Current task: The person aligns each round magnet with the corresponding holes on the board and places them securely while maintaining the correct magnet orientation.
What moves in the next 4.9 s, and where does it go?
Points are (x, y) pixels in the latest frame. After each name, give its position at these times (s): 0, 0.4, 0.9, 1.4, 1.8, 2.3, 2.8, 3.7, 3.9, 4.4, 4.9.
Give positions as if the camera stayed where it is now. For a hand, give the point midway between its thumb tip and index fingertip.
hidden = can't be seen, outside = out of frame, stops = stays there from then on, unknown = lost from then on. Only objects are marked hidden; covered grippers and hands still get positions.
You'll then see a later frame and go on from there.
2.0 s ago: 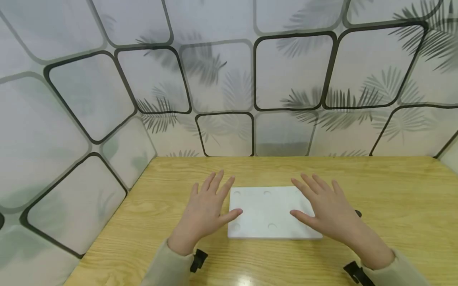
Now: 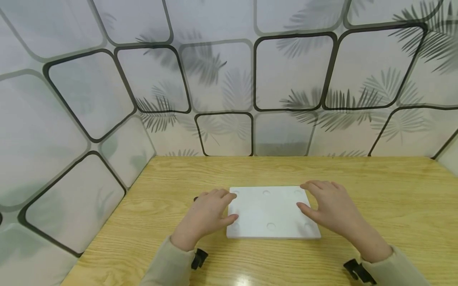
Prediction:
left hand: (237, 206) (239, 212) (240, 215) (240, 222) (239, 228) (236, 235) stops
right hand: (298, 196) (300, 194) (302, 194) (303, 194) (301, 195) (303, 192) (309, 190) (323, 195) (325, 197) (332, 203) (335, 211)

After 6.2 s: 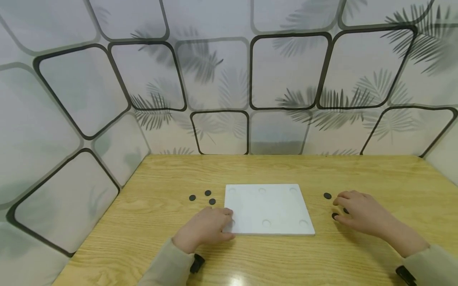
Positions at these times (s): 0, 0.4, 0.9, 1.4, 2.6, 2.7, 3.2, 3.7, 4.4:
round black magnet: (336, 216) (336, 216) (336, 216) (336, 216) (337, 219) (337, 218) (336, 217) (330, 215) (318, 214)
right hand: (333, 213) (333, 214) (332, 218) (332, 219) (337, 219) (337, 219) (335, 217) (331, 216) (320, 215)

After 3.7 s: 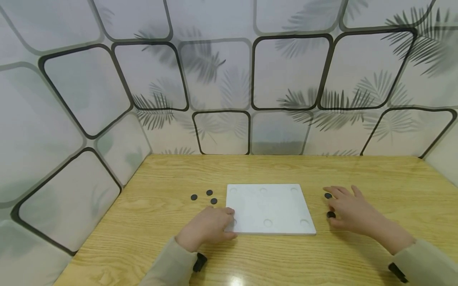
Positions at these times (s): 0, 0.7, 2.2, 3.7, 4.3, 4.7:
round black magnet: (331, 214) (320, 213) (305, 220) stops
right hand: (332, 216) (321, 214) (306, 222) stops

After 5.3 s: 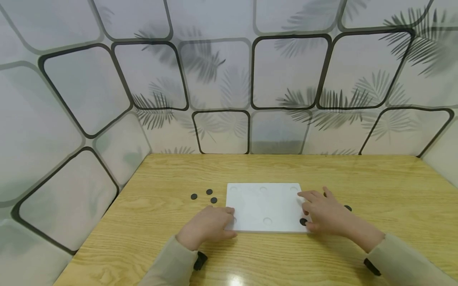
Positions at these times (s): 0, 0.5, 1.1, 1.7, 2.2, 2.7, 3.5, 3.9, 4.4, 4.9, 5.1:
right hand: (308, 221) (314, 220) (323, 217) (332, 215) (340, 212) (344, 211) stops

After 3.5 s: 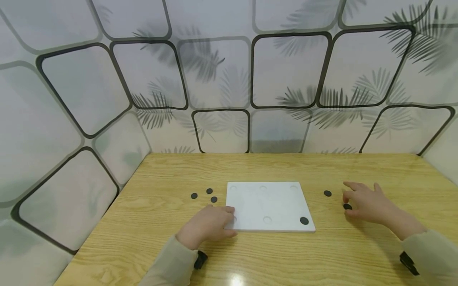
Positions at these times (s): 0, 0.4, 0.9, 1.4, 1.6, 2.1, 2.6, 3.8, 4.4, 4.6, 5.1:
round black magnet: (348, 207) (348, 207) (349, 207) (349, 208) (349, 209) (349, 209) (348, 209) (327, 197) (313, 191) (308, 189) (299, 186)
right hand: (344, 210) (343, 211) (344, 211) (346, 212) (347, 212) (348, 211) (349, 211) (329, 199) (315, 193) (311, 190) (302, 186)

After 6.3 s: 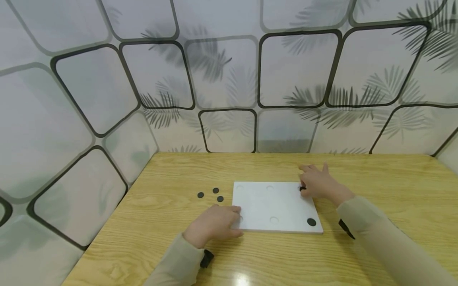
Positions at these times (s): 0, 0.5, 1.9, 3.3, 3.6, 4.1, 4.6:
right hand: (304, 190) (303, 191) (313, 189) (335, 196) stops

